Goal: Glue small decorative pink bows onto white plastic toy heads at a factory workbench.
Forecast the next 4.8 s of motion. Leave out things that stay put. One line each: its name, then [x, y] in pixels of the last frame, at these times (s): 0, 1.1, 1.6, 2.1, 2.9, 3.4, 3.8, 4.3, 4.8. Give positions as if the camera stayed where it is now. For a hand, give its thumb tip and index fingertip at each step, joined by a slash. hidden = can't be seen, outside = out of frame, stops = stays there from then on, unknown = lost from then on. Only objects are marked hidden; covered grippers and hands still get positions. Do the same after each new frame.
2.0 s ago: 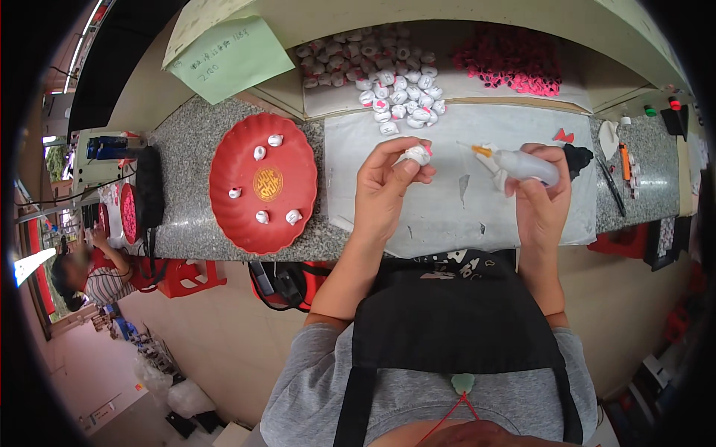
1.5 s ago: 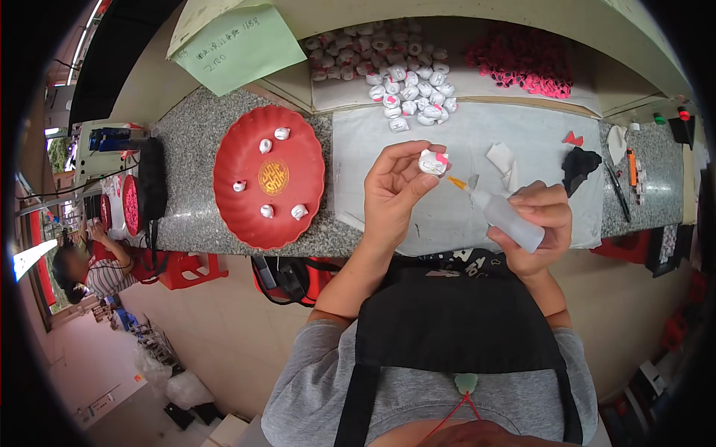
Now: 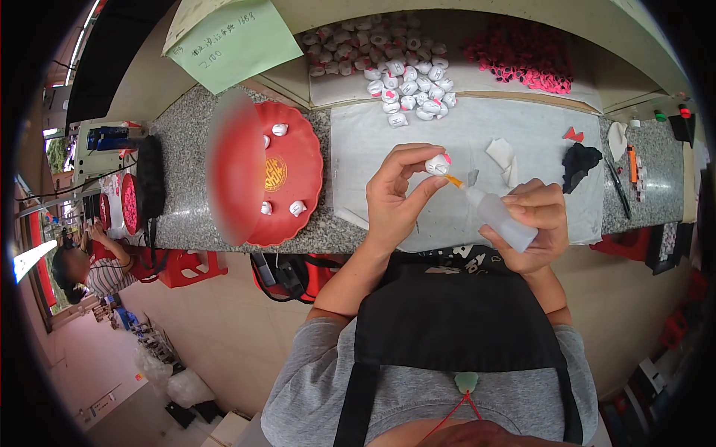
translucent glue bottle with orange nozzle: [500, 219] [522, 87] [490, 164] [509, 166] [495, 177] [491, 186] stops
white plastic toy head: [437, 164] [393, 152] [456, 169] [443, 164] [446, 171] [453, 186] stops
small pink and black bow piece: hidden hidden hidden [468, 167] [455, 178] hidden hidden hidden hidden
left hand: [443, 180]/[436, 150] [400, 169]/[385, 137] [459, 186]/[453, 153] [448, 182]/[437, 149] [444, 185]/[443, 158] [446, 199]/[447, 176] stops
right hand: [480, 229]/[514, 211] [511, 93]/[515, 85] [468, 166]/[471, 162] [479, 176]/[481, 169] [462, 186]/[470, 161] [460, 197]/[455, 175] [462, 198]/[458, 175] [466, 193]/[459, 171] [463, 196]/[458, 177]

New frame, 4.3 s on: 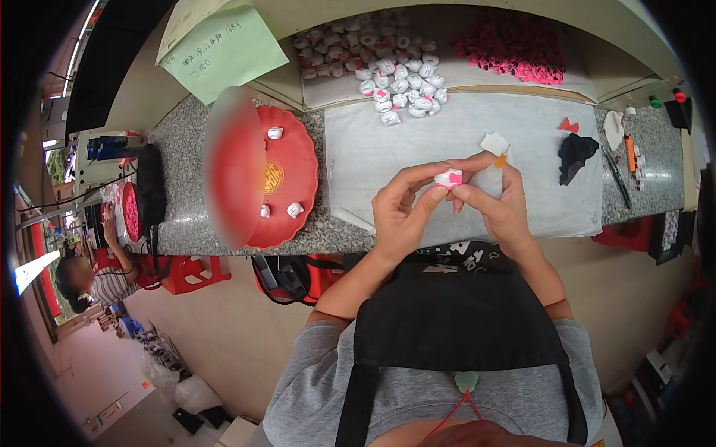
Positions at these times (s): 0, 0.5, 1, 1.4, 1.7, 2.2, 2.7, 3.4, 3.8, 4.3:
translucent glue bottle with orange nozzle: [489, 181] [485, 181] [514, 163] [497, 186] [478, 190] [522, 158] [518, 158] [512, 212] stops
white tissue: [494, 143] [494, 143] [492, 146] [445, 160] [430, 164] [500, 161] [510, 158] stops
white plastic toy head: [449, 178] [446, 181] [423, 160] [428, 166] [422, 173] hidden hidden hidden hidden hidden
white plastic toy head: [390, 117] [390, 117] [390, 117] [390, 117] [390, 117] [390, 117] [412, 148] [425, 157] [431, 161] [433, 163]
left hand: [442, 193]/[440, 166] [444, 194]/[439, 171] [419, 170]/[418, 148] [429, 177]/[422, 152] [427, 180]/[424, 160] [363, 139]/[365, 123] [403, 143]/[407, 135] [432, 173]/[418, 136] [436, 179]/[424, 143] [437, 179]/[427, 143]
right hand: [458, 188]/[451, 166] [456, 191]/[450, 172] [505, 164]/[506, 150] [468, 174]/[469, 161] [457, 185]/[455, 173] [516, 165]/[528, 137] [518, 173]/[522, 147] [488, 228]/[525, 200] [478, 228]/[516, 204] [480, 225]/[520, 204]

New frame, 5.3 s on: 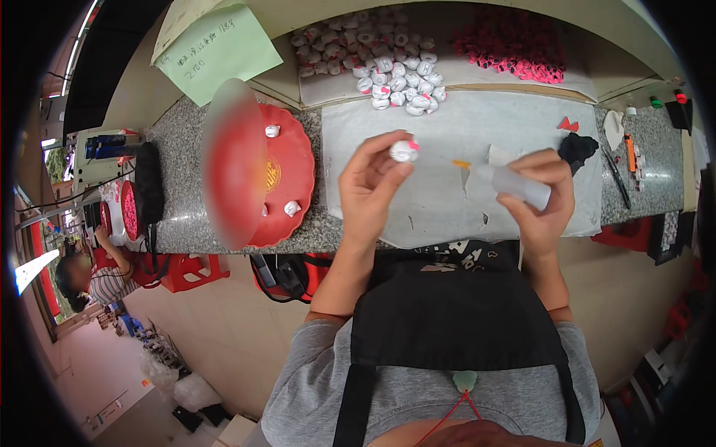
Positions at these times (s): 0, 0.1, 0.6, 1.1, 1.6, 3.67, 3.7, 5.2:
translucent glue bottle with orange nozzle: [516, 186] [519, 154] [486, 61] [496, 157] [492, 162] [520, 172] [515, 172] [487, 183]
white tissue: [501, 155] [501, 155] [501, 155] hidden hidden [485, 170] [479, 168] [479, 167]
white plastic toy head: [404, 151] [374, 143] [374, 148] [420, 150] [436, 161] [438, 163] [438, 162] [444, 186]
left hand: [409, 168]/[399, 133] [383, 158]/[367, 126] [380, 162]/[364, 130] [424, 167]/[416, 134] [435, 176]/[432, 146] [431, 175]/[429, 151] [433, 176]/[430, 151] [446, 200]/[439, 175]
right hand: [499, 195]/[525, 174] [505, 162]/[523, 141] [480, 65]/[493, 57] [462, 164]/[464, 157] [454, 171]/[459, 164] [486, 176]/[495, 168] [479, 178]/[488, 169] [458, 196]/[449, 174]

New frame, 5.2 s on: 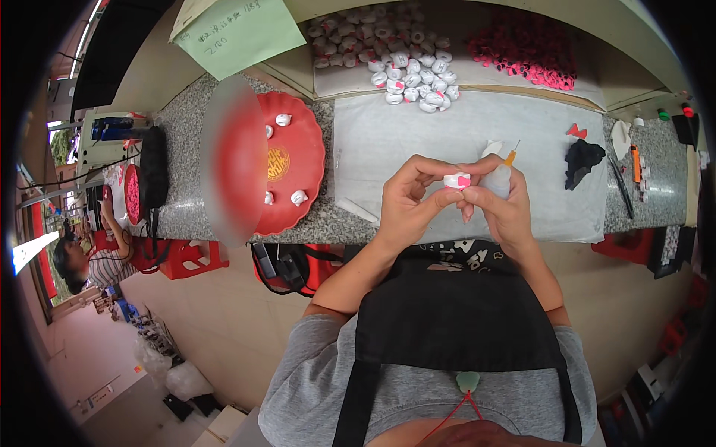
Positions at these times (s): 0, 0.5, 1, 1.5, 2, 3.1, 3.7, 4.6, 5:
translucent glue bottle with orange nozzle: [498, 180] [502, 156] [518, 162] [540, 187] [521, 216] [517, 215] [516, 212] [497, 66] [508, 163]
white plastic toy head: [456, 180] hidden hidden hidden hidden hidden hidden [257, 155] [257, 155]
white plastic toy head: [434, 98] [434, 98] [431, 102] [447, 145] [451, 153] [453, 154] [451, 155] [388, 143] [438, 147]
left hand: [456, 194]/[451, 169] [307, 145]/[299, 130] [431, 114]/[431, 96] [446, 164]/[443, 132] [451, 173]/[441, 135] [453, 176]/[445, 138] [451, 173]/[451, 141] [393, 158]/[378, 129] [438, 164]/[436, 131]
right hand: [469, 191]/[461, 169] [496, 171]/[495, 148] [516, 172]/[512, 144] [521, 197]/[554, 176] [490, 228]/[532, 207] [486, 225]/[528, 206] [488, 223]/[524, 203] [492, 72]/[500, 64] [474, 165]/[477, 162]

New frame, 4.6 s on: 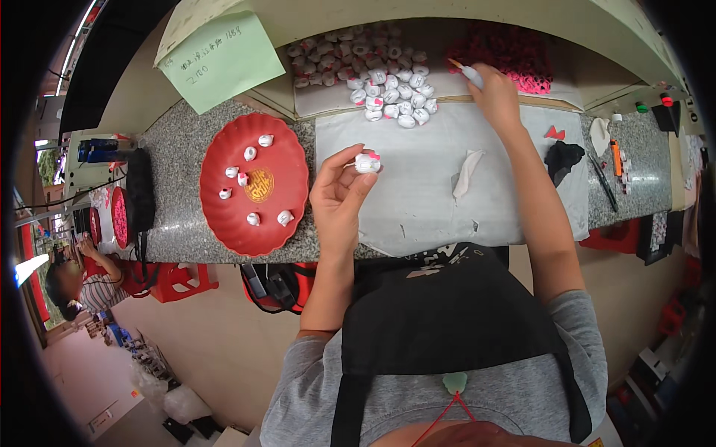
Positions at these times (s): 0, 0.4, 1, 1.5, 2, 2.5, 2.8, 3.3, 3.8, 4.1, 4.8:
translucent glue bottle with orange nozzle: [472, 76] [486, 173] [478, 175] [471, 185] [476, 187] [474, 189] [471, 189] [462, 194] [477, 174] [497, 194] [480, 195]
white tissue: [468, 173] [468, 173] [468, 173] [468, 173] [468, 173] [468, 173] [468, 173] [468, 173] [462, 179] [447, 190] [431, 206]
white plastic toy head: [368, 162] [415, 162] [424, 171] [434, 190] [439, 192] [435, 192] [432, 194] [422, 196] [404, 167] [423, 180] [425, 185]
small pink and black bow piece: hidden [436, 181] [430, 180] [440, 197] [445, 198] hidden hidden hidden [409, 173] [425, 187] [432, 191]
left hand: [374, 175]/[359, 148] [418, 178]/[414, 146] [423, 187]/[419, 156] [427, 203]/[432, 178] [433, 206]/[437, 182] [430, 206]/[430, 178] [429, 208]/[429, 182] [420, 206]/[418, 183] [402, 181]/[394, 156] [418, 191]/[413, 165] [423, 194]/[418, 169]
right hand: [468, 82]/[476, 74] [453, 177]/[456, 174] [446, 182]/[451, 161] [438, 202]/[433, 175] [443, 205]/[438, 179] [446, 201]/[434, 175] [444, 201]/[431, 177] [433, 203]/[423, 178] [476, 173]/[477, 158] [462, 185]/[464, 171] [451, 195]/[456, 185]

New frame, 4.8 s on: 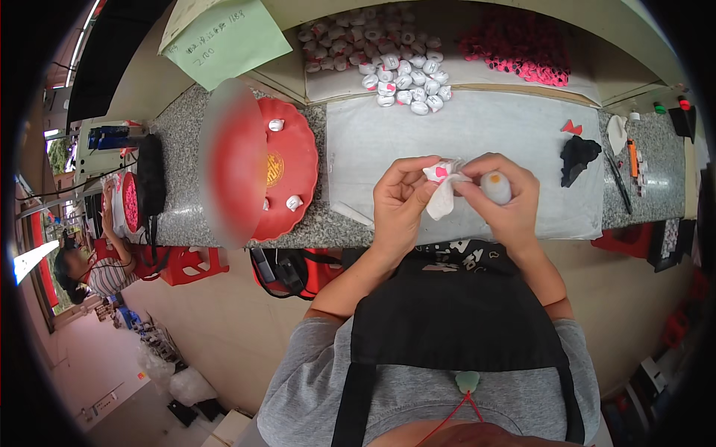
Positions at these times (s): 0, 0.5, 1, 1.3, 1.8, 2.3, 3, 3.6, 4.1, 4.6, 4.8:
translucent glue bottle with orange nozzle: [496, 187] [485, 181] [481, 162] [501, 158] [509, 162] [522, 210] [513, 221] [513, 218] [513, 216] [489, 62] [478, 54]
white tissue: [444, 196] [501, 168] stops
white plastic toy head: [437, 172] [445, 174] [278, 164] [247, 185] [247, 185] hidden hidden hidden hidden hidden hidden
white plastic toy head: [418, 108] [418, 108] [418, 108] [418, 108] [427, 128] [430, 160] [431, 163] [437, 167] [434, 166] [401, 153] [396, 155]
left hand: [436, 183]/[432, 157] [439, 185]/[439, 160] [293, 165]/[281, 151] [399, 126]/[407, 111] [423, 134]/[422, 121] [431, 177]/[418, 141] [433, 181]/[423, 145] [441, 186]/[429, 150] [438, 184]/[432, 151] [404, 170]/[390, 136] [402, 170]/[388, 139]
right hand: [466, 185]/[471, 174] [460, 187]/[459, 157] [456, 173]/[453, 138] [490, 170]/[497, 141] [510, 176]/[507, 146] [503, 223]/[536, 201] [488, 237]/[524, 213] unknown

